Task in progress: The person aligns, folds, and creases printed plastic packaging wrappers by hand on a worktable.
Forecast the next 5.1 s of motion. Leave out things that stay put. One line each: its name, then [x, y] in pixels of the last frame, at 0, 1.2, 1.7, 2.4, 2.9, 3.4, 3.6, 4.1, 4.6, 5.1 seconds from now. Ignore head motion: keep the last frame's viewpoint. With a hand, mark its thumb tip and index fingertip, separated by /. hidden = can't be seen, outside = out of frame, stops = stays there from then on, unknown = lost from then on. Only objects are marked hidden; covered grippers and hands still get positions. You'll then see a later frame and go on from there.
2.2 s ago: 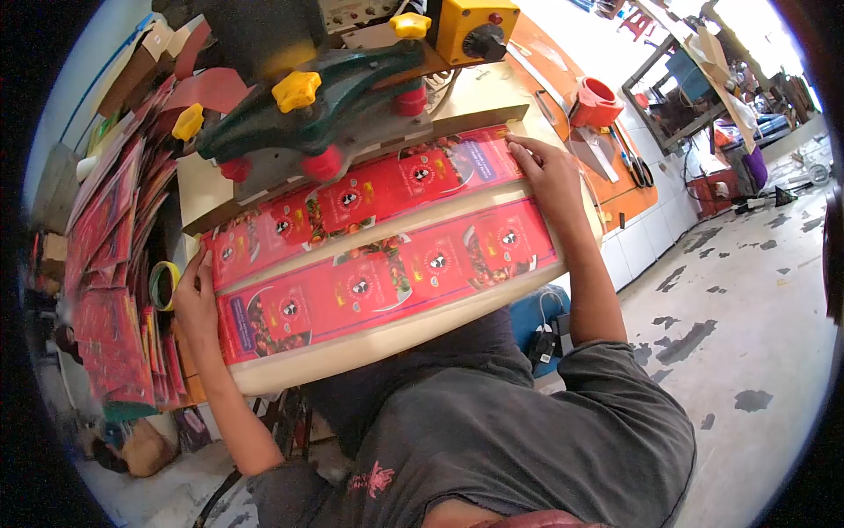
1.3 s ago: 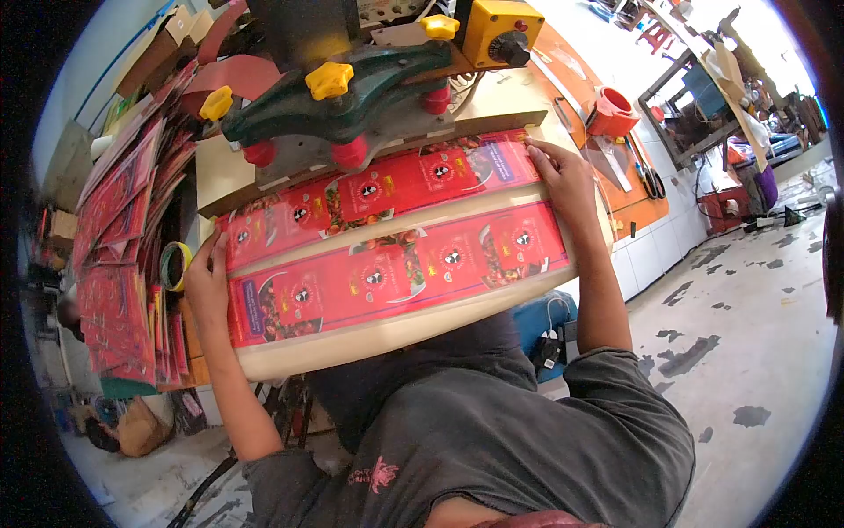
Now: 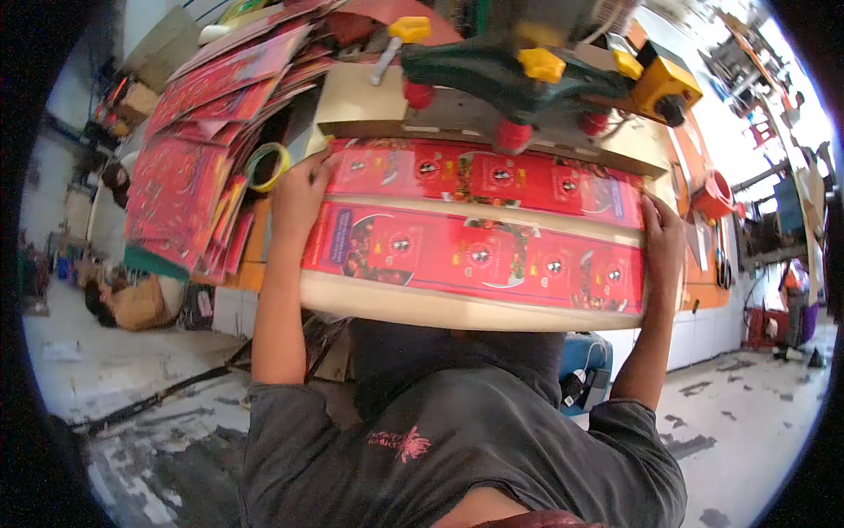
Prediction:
left hand: [329, 160]/[324, 153] [337, 199]/[334, 176] [336, 198]/[333, 173] [336, 197]/[333, 169] [336, 196]/[333, 170] [337, 196]/[332, 170] [340, 193]/[333, 169] [341, 168]/[333, 154] [342, 170]/[333, 152] [336, 168]/[326, 152]

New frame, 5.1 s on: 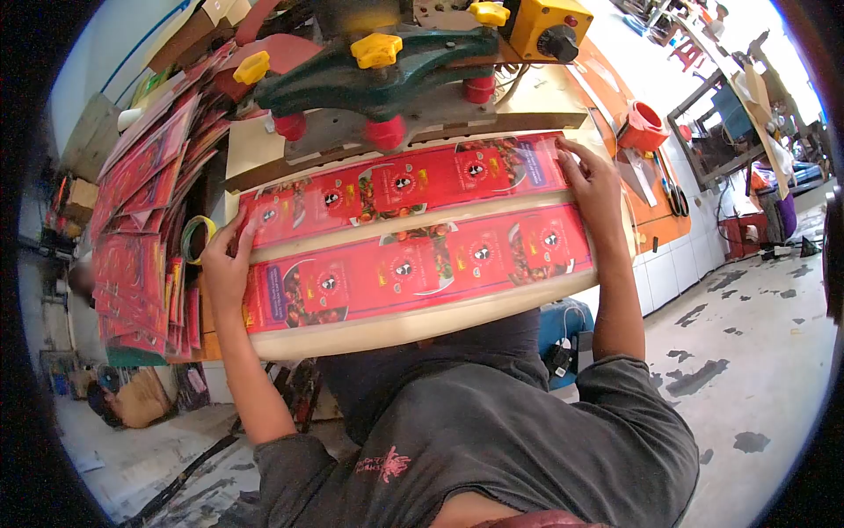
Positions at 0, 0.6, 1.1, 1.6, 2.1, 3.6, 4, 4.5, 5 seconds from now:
long red printed plastic wrapper: [390, 186] [391, 197] [393, 199] [395, 206] [393, 204] [391, 239] stops
left hand: [251, 225]/[240, 212] [231, 226]/[227, 214] [217, 236]/[229, 229] [205, 257]/[211, 247] [200, 263]/[204, 251] [189, 238]/[201, 249] [191, 240]/[203, 248] [188, 243]/[200, 256] [193, 239]/[203, 259]
right hand: [563, 157]/[565, 146] [573, 159]/[576, 140] [611, 164]/[629, 139] [629, 165]/[646, 144] [623, 161]/[632, 138] [595, 172]/[600, 192] [593, 175]/[603, 196] [593, 175]/[594, 195] [587, 171]/[584, 183]

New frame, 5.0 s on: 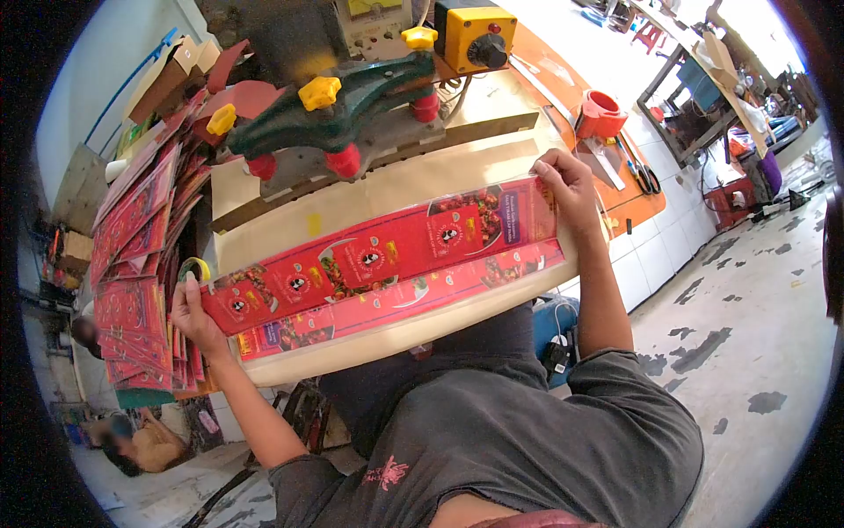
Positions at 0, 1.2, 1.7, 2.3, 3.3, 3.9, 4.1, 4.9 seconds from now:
long red printed plastic wrapper: [365, 257] [383, 269] [382, 269] [383, 270] [375, 277] [301, 338] [338, 331] [340, 308]
left hand: [188, 277]/[199, 295] [473, 428]/[483, 410] [474, 443]/[474, 429] [435, 487]/[451, 461] [415, 361]/[435, 341] [285, 359]/[268, 336] [344, 343]/[339, 324] [378, 338]/[381, 321]
right hand: [540, 167]/[541, 179] [520, 176]/[523, 182] [520, 176]/[522, 182] [520, 178]/[521, 182] [549, 164]/[545, 171] [495, 288]/[490, 272] [458, 305]/[452, 288] [402, 273]/[395, 264]

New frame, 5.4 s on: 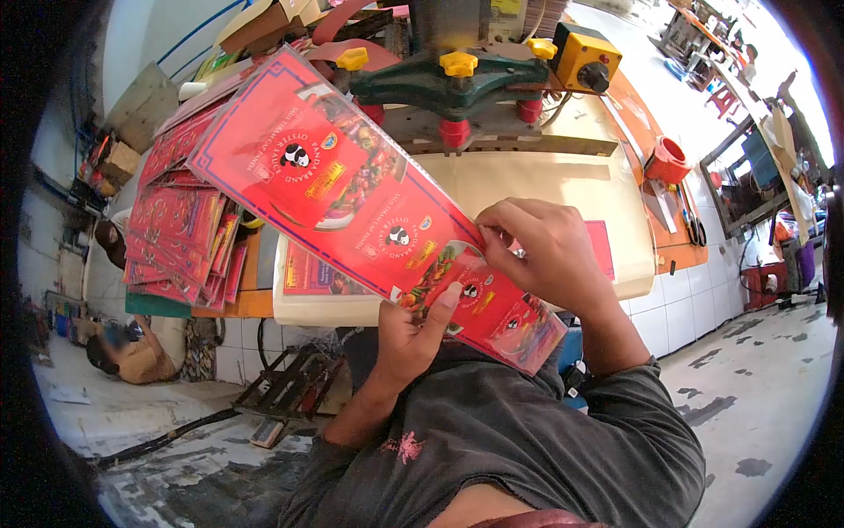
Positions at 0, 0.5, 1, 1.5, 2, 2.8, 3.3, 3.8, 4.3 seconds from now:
long red printed plastic wrapper: [429, 256] [442, 254] [463, 261] [482, 264] [482, 268] [488, 273] [401, 263] [324, 258] [355, 279]
left hand: [453, 289]/[456, 273] [465, 289]/[467, 288] [480, 295]/[484, 292] [495, 304]/[494, 299] [473, 279]/[473, 270] [449, 232]/[445, 217] [275, 235]/[267, 207] [202, 300]/[202, 279] [204, 332]/[204, 314]
right hand: [494, 237]/[493, 229] [498, 231]/[504, 227] [500, 213]/[501, 199] [467, 104]/[470, 91] [452, 85]/[458, 88] [459, 99]/[474, 100] [455, 195]/[455, 191] [550, 202]/[547, 167] [545, 225]/[528, 234]

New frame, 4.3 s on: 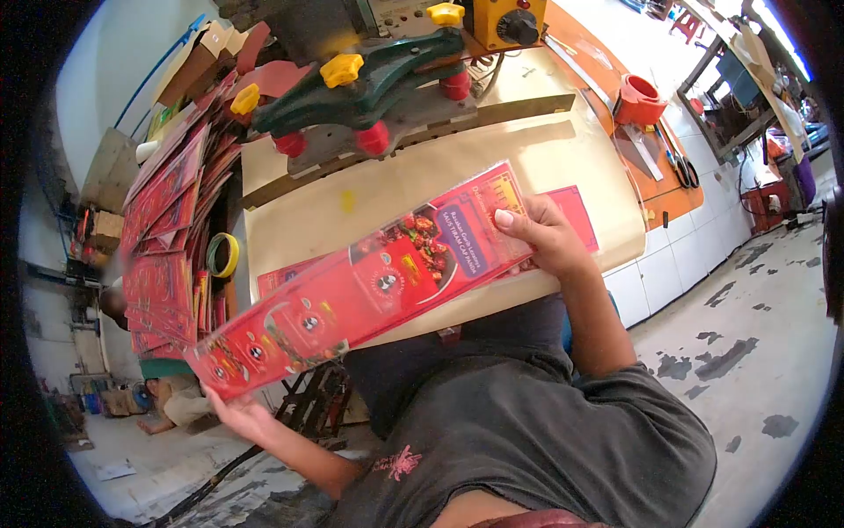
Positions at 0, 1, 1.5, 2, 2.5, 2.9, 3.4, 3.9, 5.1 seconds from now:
long red printed plastic wrapper: [316, 314] [384, 382] [386, 380] [385, 381] [403, 380] [377, 374] [391, 237] [375, 269] [401, 282]
left hand: [206, 388]/[204, 370] [427, 251]/[427, 237] [427, 257]/[427, 241] [431, 255]/[427, 238] [420, 252]/[407, 246] [397, 267]/[385, 238] [300, 367]/[324, 361] [335, 311]/[355, 298] [401, 311]/[405, 293]
right hand: [496, 215]/[483, 226] [465, 293]/[474, 308] [464, 293]/[479, 307] [460, 295]/[477, 306] [448, 301]/[462, 310] [528, 238]/[521, 256] [619, 178]/[598, 163] [581, 183]/[575, 163] [373, 239]/[365, 228]

